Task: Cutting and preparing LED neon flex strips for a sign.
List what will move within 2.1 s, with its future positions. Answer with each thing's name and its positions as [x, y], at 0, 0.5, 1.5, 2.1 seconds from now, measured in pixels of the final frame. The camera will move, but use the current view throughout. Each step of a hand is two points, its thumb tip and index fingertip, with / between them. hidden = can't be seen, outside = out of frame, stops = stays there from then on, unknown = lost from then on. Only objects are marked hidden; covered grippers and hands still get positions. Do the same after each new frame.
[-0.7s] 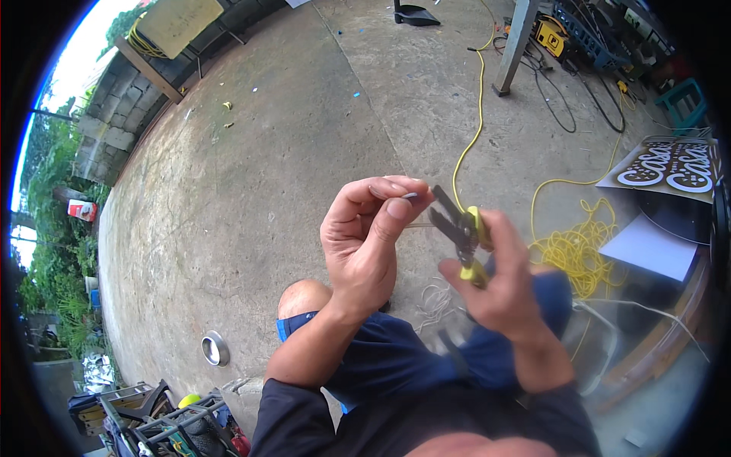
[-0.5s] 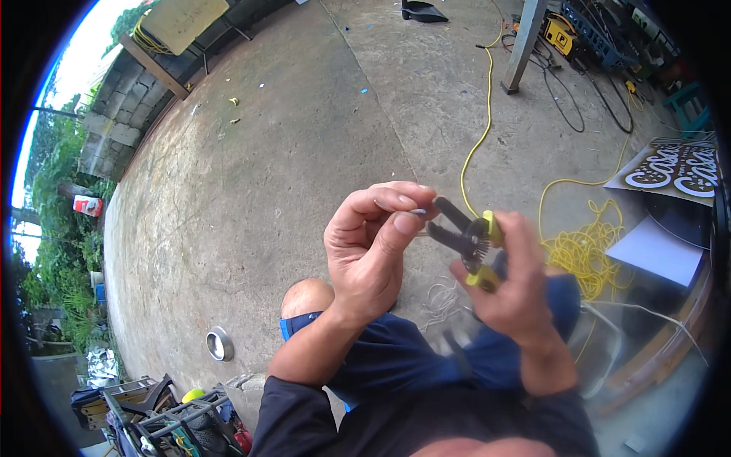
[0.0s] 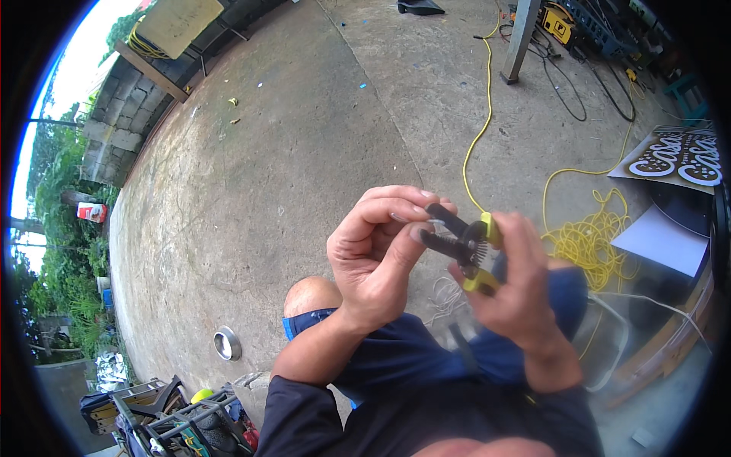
right hand: [464, 265]/[490, 219] [471, 274]/[490, 221] [454, 310]/[443, 278] [447, 295]/[453, 263]

